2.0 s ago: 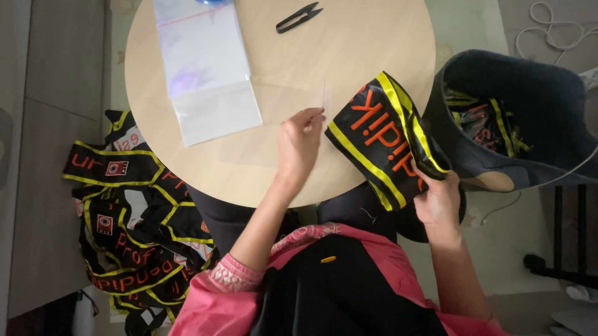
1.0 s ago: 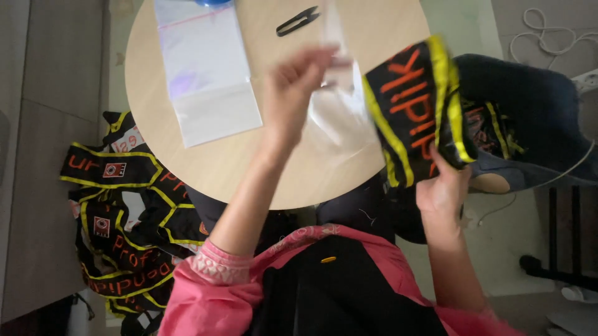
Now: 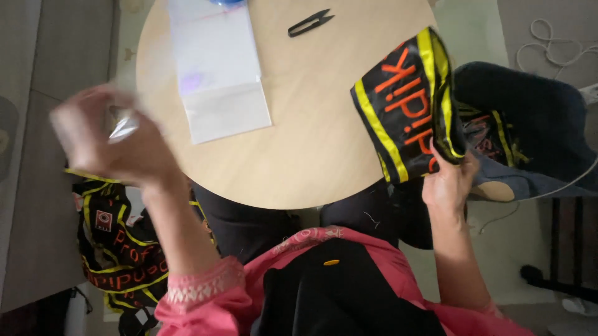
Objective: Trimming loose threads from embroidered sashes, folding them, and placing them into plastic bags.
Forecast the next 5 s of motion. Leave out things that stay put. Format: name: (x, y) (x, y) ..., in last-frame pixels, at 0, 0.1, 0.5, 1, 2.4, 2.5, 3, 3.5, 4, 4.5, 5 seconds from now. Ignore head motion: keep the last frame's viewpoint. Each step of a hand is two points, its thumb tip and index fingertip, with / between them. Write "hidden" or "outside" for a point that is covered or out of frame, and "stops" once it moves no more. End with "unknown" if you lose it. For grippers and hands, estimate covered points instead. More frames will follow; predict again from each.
folded black sash with yellow trim: (407, 107) (397, 115) (397, 122) (354, 163) (342, 157) (340, 155) (341, 143) (320, 124) (324, 129) (324, 138) (335, 139)
clear plastic bag: (126, 107) (134, 52) (308, 124) (309, 115) (320, 78) (319, 75) (318, 81) (301, 86) (323, 126) (326, 138) (335, 139)
left hand: (133, 89)/(138, 92) (156, 99)/(166, 105) (303, 120)/(304, 119) (317, 120)/(315, 122) (303, 137)/(264, 122) (291, 123)/(265, 109) (308, 124)/(310, 109) (356, 136)/(332, 127) (368, 180)/(360, 184) (317, 125)/(293, 74) (298, 102)/(277, 76)
right hand: (424, 134)/(442, 125) (418, 139)/(434, 130) (416, 144)/(425, 137) (380, 182)/(378, 169) (374, 183)/(366, 165) (374, 186)/(369, 165) (362, 179)/(380, 160) (349, 168)/(359, 157) (362, 150)/(366, 151) (370, 117)/(381, 148) (380, 120)/(389, 134)

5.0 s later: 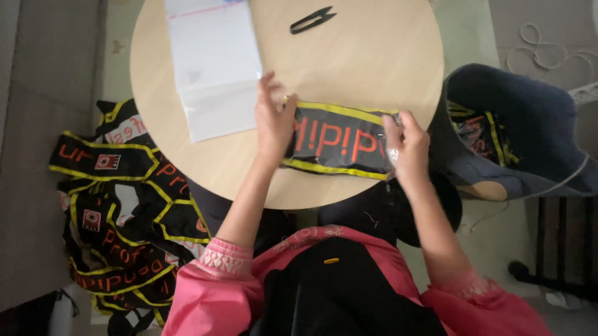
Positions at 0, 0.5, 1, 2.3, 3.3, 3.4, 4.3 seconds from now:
folded black sash with yellow trim: (338, 140) (328, 125) (303, 119) (307, 150) (396, 168) (419, 179) hidden
clear plastic bag: (338, 140) (330, 127) (307, 125) (309, 157) (396, 170) (418, 181) hidden
left hand: (302, 102)/(281, 75) (364, 171)/(367, 133) (329, 190)/(345, 167) (306, 245)/(316, 235) (365, 214)/(363, 204) (374, 216)/(373, 207) (177, 180)/(176, 174)
right hand: (384, 121)/(392, 135) (381, 123)/(380, 118) (352, 177)/(355, 171) (349, 229)/(340, 200) (396, 204)/(409, 169) (423, 208)/(434, 185) (360, 169)/(352, 164)

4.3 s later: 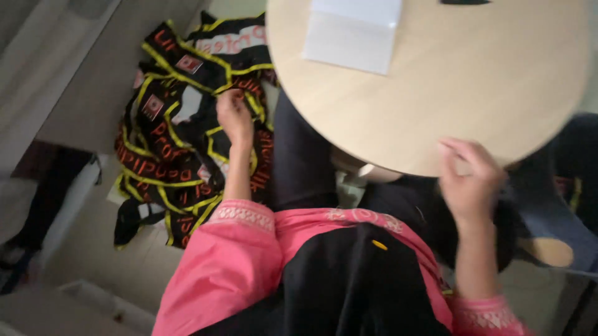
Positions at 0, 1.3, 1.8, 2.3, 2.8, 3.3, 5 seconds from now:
long black sash with yellow trim and white backing: (254, 131) (206, 67) (348, 174) (407, 138) (370, 103) (380, 112) (350, 107)
black thread snips: (464, 2) (464, 2) (464, 2) (464, 2) (464, 2) hidden (434, 26)
left hand: (238, 102)/(241, 96) (182, 60)/(194, 25) (417, 83)/(469, 87) (413, 143)/(409, 118) (336, 104)/(354, 101) (369, 126)/(372, 102) (408, 115)/(407, 99)
right hand: (449, 153)/(443, 144) (318, 120)/(319, 100) (415, 178)/(409, 131) (507, 98)/(521, 100) (496, 135)/(483, 137) (445, 156)/(448, 122) (439, 33)/(448, 20)

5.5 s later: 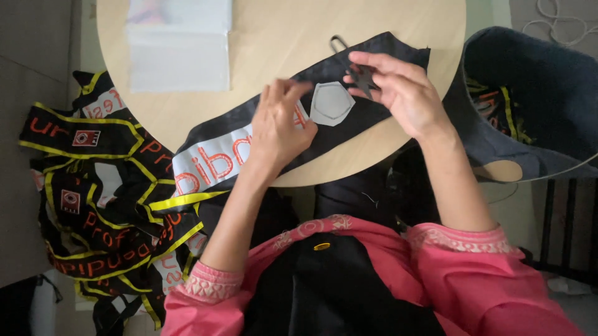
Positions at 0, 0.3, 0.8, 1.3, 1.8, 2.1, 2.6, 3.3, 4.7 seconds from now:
long black sash with yellow trim and white backing: (250, 140) (262, 146) (304, 152) (349, 167) (322, 162) (327, 168) (327, 173) (327, 176) (373, 150)
black thread snips: (353, 67) (362, 78) (408, 113) (375, 166) (393, 180) (393, 186) (399, 195) (403, 194) hidden
left hand: (305, 121)/(309, 87) (305, 120)/(301, 102) (305, 103)/(281, 102) (336, 110)/(311, 91) (314, 125)/(310, 117) (329, 133)/(321, 119) (337, 143)/(329, 133) (353, 148)/(340, 134) (359, 130)/(351, 96)
right hand: (375, 76)/(352, 56) (376, 113)/(360, 72) (394, 102)/(398, 97) (360, 160)/(362, 165) (360, 164)/(369, 123) (370, 169)/(372, 141) (372, 173)/(388, 146) (381, 171)/(395, 155) (440, 223)/(454, 205)

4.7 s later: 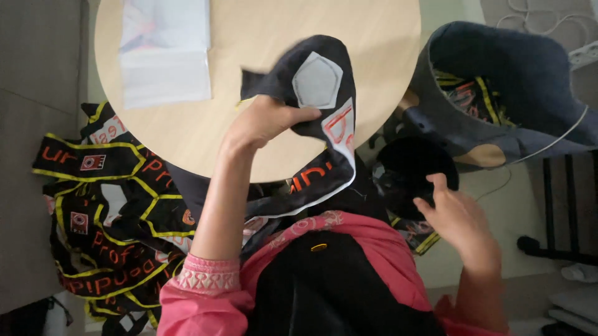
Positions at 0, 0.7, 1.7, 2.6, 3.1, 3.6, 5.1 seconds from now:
long black sash with yellow trim and white backing: (336, 131) (320, 119) (276, 110) (246, 122) (274, 164) (215, 103) (270, 110)
black thread snips: hidden (424, 34) (334, 152) (332, 120) (335, 95) (433, 46) (412, 17)
left hand: (318, 112)/(312, 85) (328, 153)/(318, 107) (237, 3)/outside (105, 117)/(6, 132) (265, 123)/(279, 120) (39, 103)/(17, 97) (252, 89)/(237, 91)
right hand: (418, 200)/(431, 183) (390, 38)/(396, 57) (295, 165)/(322, 175) (315, 131)/(324, 131) (326, 112)/(330, 101) (417, 85)/(417, 73) (390, 24)/(402, 16)

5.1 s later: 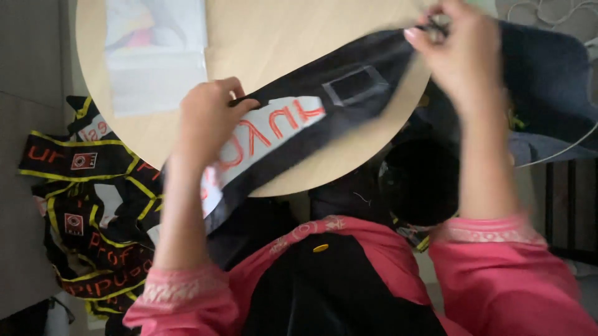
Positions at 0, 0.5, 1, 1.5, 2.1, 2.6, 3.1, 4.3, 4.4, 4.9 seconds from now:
long black sash with yellow trim and white backing: (276, 126) (270, 140) (274, 138) (270, 139) (267, 142) (261, 144) (263, 145) (284, 167) (284, 167) (277, 173)
black thread snips: (434, 28) (419, 37) (405, 45) (396, 97) (422, 85) (402, 24) (403, 22) (403, 30) (409, 42) (399, 124)
left hand: (256, 103)/(239, 104) (376, 95)/(362, 72) (376, 78)/(373, 81) (374, 73)/(372, 76) (387, 73)/(388, 78) (355, 103)/(362, 106) (355, 115)/(358, 121) (390, 129)/(391, 130) (375, 107)/(372, 111) (372, 95)/(372, 96)
right hand: (409, 34)/(423, 26) (401, 47)/(388, 60) (411, 56)/(402, 62) (387, 98)/(387, 92) (408, 75)/(411, 68) (407, 33)/(396, 34) (407, 32)/(396, 33) (408, 37)/(397, 37) (413, 54)/(404, 49) (388, 126)/(389, 116)

